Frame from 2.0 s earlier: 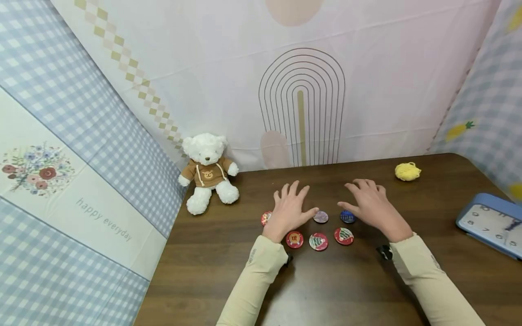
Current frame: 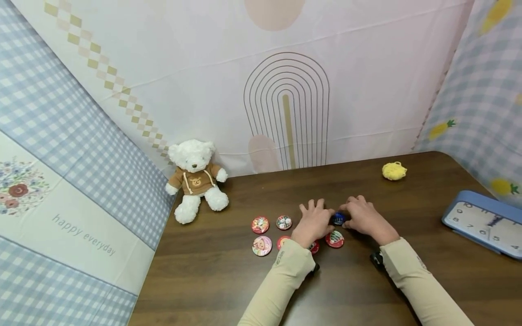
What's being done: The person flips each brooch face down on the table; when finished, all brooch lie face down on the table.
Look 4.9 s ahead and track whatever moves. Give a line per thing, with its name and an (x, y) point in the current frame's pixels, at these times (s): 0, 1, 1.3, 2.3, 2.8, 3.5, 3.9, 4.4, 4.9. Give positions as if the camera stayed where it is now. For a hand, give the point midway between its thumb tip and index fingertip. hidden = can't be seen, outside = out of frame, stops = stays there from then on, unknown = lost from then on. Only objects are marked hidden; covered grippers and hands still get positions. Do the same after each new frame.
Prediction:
left hand: (338, 219) (336, 215) (335, 213) (335, 215) (334, 217) (326, 219) (318, 223) (308, 222) (308, 221)
right hand: (342, 218) (342, 218) (344, 220) (344, 218) (345, 218) (334, 214) (321, 218) stops

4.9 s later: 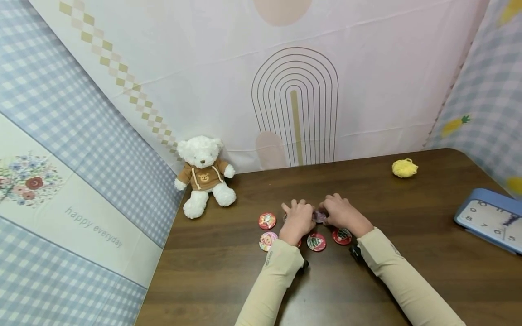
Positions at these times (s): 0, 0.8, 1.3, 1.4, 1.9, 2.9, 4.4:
left hand: (315, 218) (318, 216) (318, 214) (318, 214) (316, 215) (316, 216) (289, 223)
right hand: (325, 218) (327, 215) (329, 215) (329, 215) (328, 213) (328, 216) (297, 218)

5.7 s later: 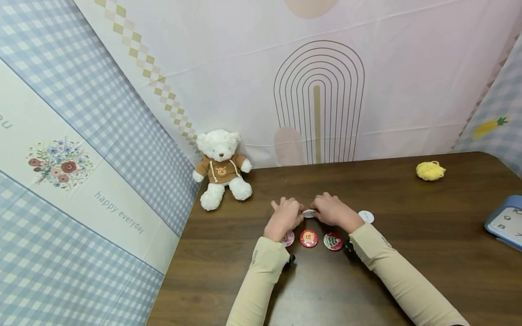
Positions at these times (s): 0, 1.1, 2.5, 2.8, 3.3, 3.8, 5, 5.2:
left hand: (305, 215) (307, 216) (304, 217) (298, 215) (285, 214) stops
right hand: (316, 215) (316, 213) (312, 214) (304, 213) (293, 217) stops

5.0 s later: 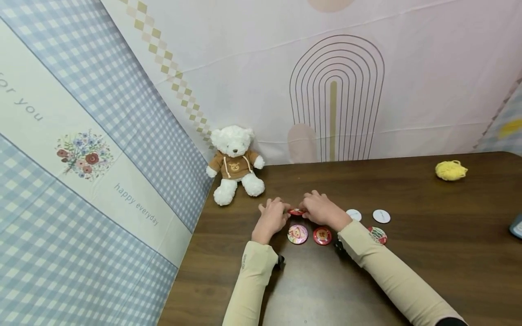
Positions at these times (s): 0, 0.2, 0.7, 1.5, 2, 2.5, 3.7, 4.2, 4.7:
left hand: (293, 212) (293, 212) (292, 212) (292, 210) (293, 211) (296, 213) (294, 212) (291, 220) (290, 231)
right hand: (304, 215) (303, 213) (303, 212) (305, 210) (306, 209) (306, 209) (303, 213) (300, 224) (301, 238)

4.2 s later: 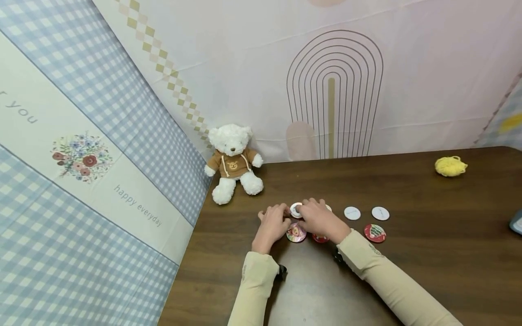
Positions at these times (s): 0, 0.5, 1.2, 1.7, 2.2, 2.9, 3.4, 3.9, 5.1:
pink cartoon brooch: (296, 233) (295, 232) (295, 234) (292, 235) (292, 231) (296, 222) (296, 229) stops
left hand: (291, 217) (291, 228) (293, 234) (288, 235) (290, 232) (292, 226) (292, 231) stops
right hand: (301, 221) (302, 235) (303, 236) (302, 239) (301, 236) (306, 226) stops

